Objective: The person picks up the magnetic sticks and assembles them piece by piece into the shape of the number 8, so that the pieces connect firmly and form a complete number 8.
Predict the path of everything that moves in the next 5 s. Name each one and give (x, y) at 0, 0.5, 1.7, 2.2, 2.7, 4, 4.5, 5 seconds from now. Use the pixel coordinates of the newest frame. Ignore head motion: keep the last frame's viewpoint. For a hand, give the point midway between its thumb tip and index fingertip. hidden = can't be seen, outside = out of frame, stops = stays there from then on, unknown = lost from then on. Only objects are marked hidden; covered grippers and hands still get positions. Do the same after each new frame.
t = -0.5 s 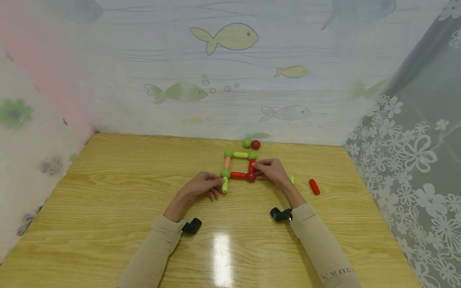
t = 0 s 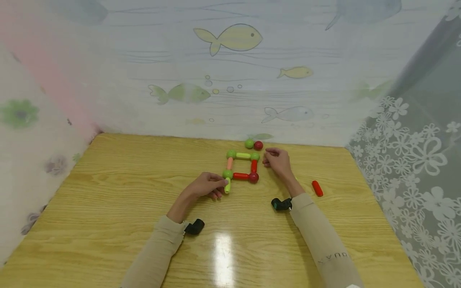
dark red magnetic ball: (259, 146) (258, 145) (265, 152) (253, 180) (241, 206) (231, 208) stops
left hand: (225, 182) (226, 182) (226, 187) (226, 190) stops
right hand: (263, 151) (257, 143) (264, 150) (252, 179) (241, 206) (231, 207) (230, 207) (236, 208)

